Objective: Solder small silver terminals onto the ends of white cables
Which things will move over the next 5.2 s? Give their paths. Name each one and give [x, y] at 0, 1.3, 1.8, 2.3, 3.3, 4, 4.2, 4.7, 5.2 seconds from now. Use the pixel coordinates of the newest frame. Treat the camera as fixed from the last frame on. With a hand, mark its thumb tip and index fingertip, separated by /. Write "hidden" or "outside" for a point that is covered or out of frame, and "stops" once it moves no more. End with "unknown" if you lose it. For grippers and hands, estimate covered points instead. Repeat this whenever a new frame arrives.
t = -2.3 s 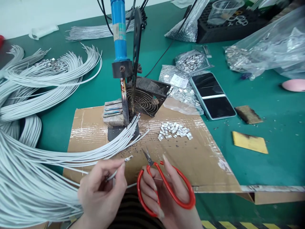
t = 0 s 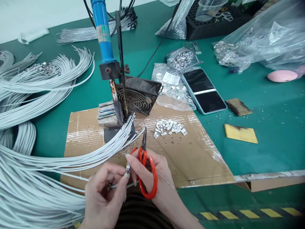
red-handled scissors: [145, 165] [182, 155] [239, 152] outside stops
white cable with silver terminal: [117, 183] [117, 182] [109, 196] [121, 208] hidden hidden hidden hidden hidden
white cable: hidden hidden hidden hidden [136, 199] [125, 194] [129, 191] [126, 191] [129, 196]
thin solder wire: [165, 179] hidden hidden outside hidden [164, 175] [171, 173] [175, 187] [173, 179]
left hand: [131, 173]/[127, 179] [127, 174]/[124, 177] [114, 190]/[116, 191] [113, 206]/[117, 204] [142, 196]/[142, 208] [144, 188]/[138, 190] [140, 181]/[138, 194] [136, 178]/[134, 194] [146, 187]/[138, 199]
right hand: [123, 156]/[134, 171] [163, 144]/[166, 152] unknown

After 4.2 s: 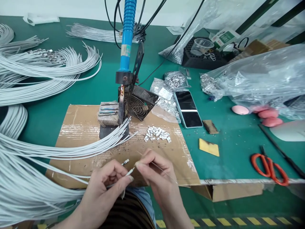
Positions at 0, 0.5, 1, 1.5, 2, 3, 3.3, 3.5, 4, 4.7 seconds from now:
white cable: [119, 181] [117, 179] [119, 184] [117, 178] [115, 171] [108, 154] [107, 151] [108, 152] [110, 155] [112, 158]
small silver terminal: hidden hidden hidden hidden hidden hidden [146, 140] [145, 142] [122, 149] [123, 154]
thin solder wire: [156, 167] [158, 177] [157, 173] [167, 183] [146, 179] [165, 159] [166, 160] [168, 166] [150, 162] [136, 153]
left hand: [130, 173]/[125, 185] [127, 170]/[122, 184] [134, 178]/[126, 188] [126, 171]/[124, 183] [126, 158]/[123, 166] [122, 150]/[116, 153] [122, 145]/[115, 149] [123, 147]/[116, 151] [123, 149]/[120, 153] [126, 145]/[119, 158]
right hand: [137, 163]/[139, 173] [129, 167]/[125, 167] [133, 174]/[135, 181] [133, 173]/[130, 183] [128, 165]/[124, 168] [147, 139]/[144, 145] [147, 140]/[147, 141] [146, 142]/[146, 142] [123, 150]/[119, 150] [129, 161]/[121, 153]

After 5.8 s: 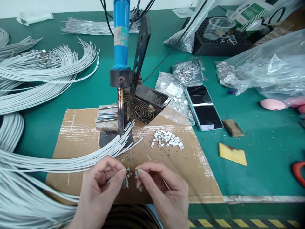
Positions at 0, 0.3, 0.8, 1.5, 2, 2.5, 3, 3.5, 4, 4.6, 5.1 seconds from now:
white cable: [113, 178] [112, 178] [113, 177] [113, 167] [107, 157] [108, 148] stops
small silver terminal: [136, 172] [131, 169] [130, 168] [131, 158] [125, 147] [122, 140] stops
thin solder wire: [166, 184] [167, 190] [167, 187] [148, 162] [151, 171] [150, 164] stops
left hand: [131, 171]/[124, 176] [131, 172]/[125, 175] [132, 172]/[125, 176] [128, 161]/[122, 166] [122, 150]/[117, 154] [121, 141]/[118, 143] [118, 139]/[116, 142] stops
right hand: [136, 169]/[135, 172] [133, 167]/[129, 169] [132, 166]/[129, 168] [155, 158]/[153, 172] [134, 152]/[136, 164] [133, 144]/[134, 155] [133, 142]/[135, 152] stops

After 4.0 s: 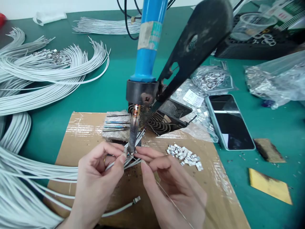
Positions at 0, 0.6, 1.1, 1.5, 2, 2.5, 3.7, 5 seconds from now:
white cable: [112, 164] [112, 164] [112, 165] [113, 165] [112, 165] [112, 166] [112, 167] [128, 221]
small silver terminal: [131, 155] [131, 154] [131, 154] [131, 154] [131, 154] [131, 154] [130, 155] [140, 198]
thin solder wire: [167, 195] [166, 194] [167, 195] [167, 195] [167, 197] [166, 197] [163, 200] [179, 227]
left hand: [123, 153]/[123, 160] [123, 153]/[123, 160] [124, 153]/[124, 161] [124, 152]/[124, 160] [124, 154]/[124, 160] [124, 154]/[124, 161] [124, 156]/[125, 162] [113, 194]/[117, 193]
right hand: [142, 161]/[145, 178] [143, 161]/[145, 177] [142, 161]/[144, 176] [142, 161]/[143, 175] [141, 161]/[142, 175] [141, 162]/[142, 174] [140, 161]/[138, 170] [148, 191]/[151, 217]

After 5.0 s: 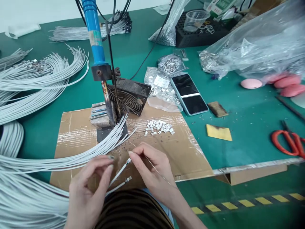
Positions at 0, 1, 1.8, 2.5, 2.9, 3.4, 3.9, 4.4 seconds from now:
white cable: hidden [120, 190] [103, 170] [104, 173] [101, 178] [100, 180] [101, 179] [100, 182]
small silver terminal: [129, 161] [134, 155] stops
small silver terminal: hidden hidden [116, 159] [119, 162] [125, 158] [137, 152] [117, 165] [119, 177]
thin solder wire: [153, 166] [174, 158] [150, 173] [152, 183] [154, 173] [167, 165] [146, 178] [148, 175]
left hand: [108, 164]/[111, 163] [116, 190]/[121, 193] [115, 158]/[117, 168] [116, 165]/[118, 171] [116, 166]/[115, 174] [119, 168]/[114, 177] [119, 167]/[114, 175] [120, 174]/[112, 186]
right hand: [131, 151]/[136, 167] [148, 133]/[148, 135] [121, 160]/[116, 162] [122, 162]/[113, 164] [128, 158]/[119, 156] [135, 153]/[128, 153] [116, 167]/[112, 168] [114, 177]/[118, 182]

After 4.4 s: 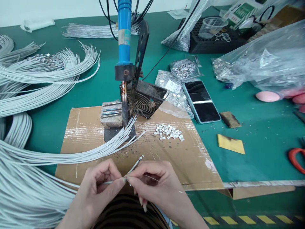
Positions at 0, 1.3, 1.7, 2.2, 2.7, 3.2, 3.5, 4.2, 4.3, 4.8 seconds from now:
white cable: [109, 183] [109, 176] [110, 176] [112, 177] [109, 173] [111, 175] [112, 176] [115, 173] [115, 173] [116, 169]
small silver terminal: [127, 179] [125, 167] [135, 164] [132, 169] [131, 167] [128, 168] [128, 169] [138, 162] [135, 164] [132, 164]
thin solder wire: [158, 181] [161, 186] [168, 174] [167, 179] [163, 177] [160, 181] [158, 187] [171, 175] [169, 175] [167, 173]
left hand: [130, 177]/[119, 188] [128, 169]/[121, 173] [126, 171]/[121, 174] [126, 170]/[123, 174] [126, 167]/[121, 170] [129, 166]/[122, 171] [130, 163]/[122, 171] [132, 167]/[127, 172] [132, 167]/[128, 171] [132, 164]/[128, 170]
right hand: [123, 179]/[126, 185] [129, 170]/[119, 167] [134, 164]/[127, 166] [132, 165]/[126, 170] [131, 165]/[128, 164] [129, 165]/[125, 170] [128, 168]/[124, 171] [139, 159]/[137, 162] [135, 160]/[133, 161] [132, 161]/[129, 160]

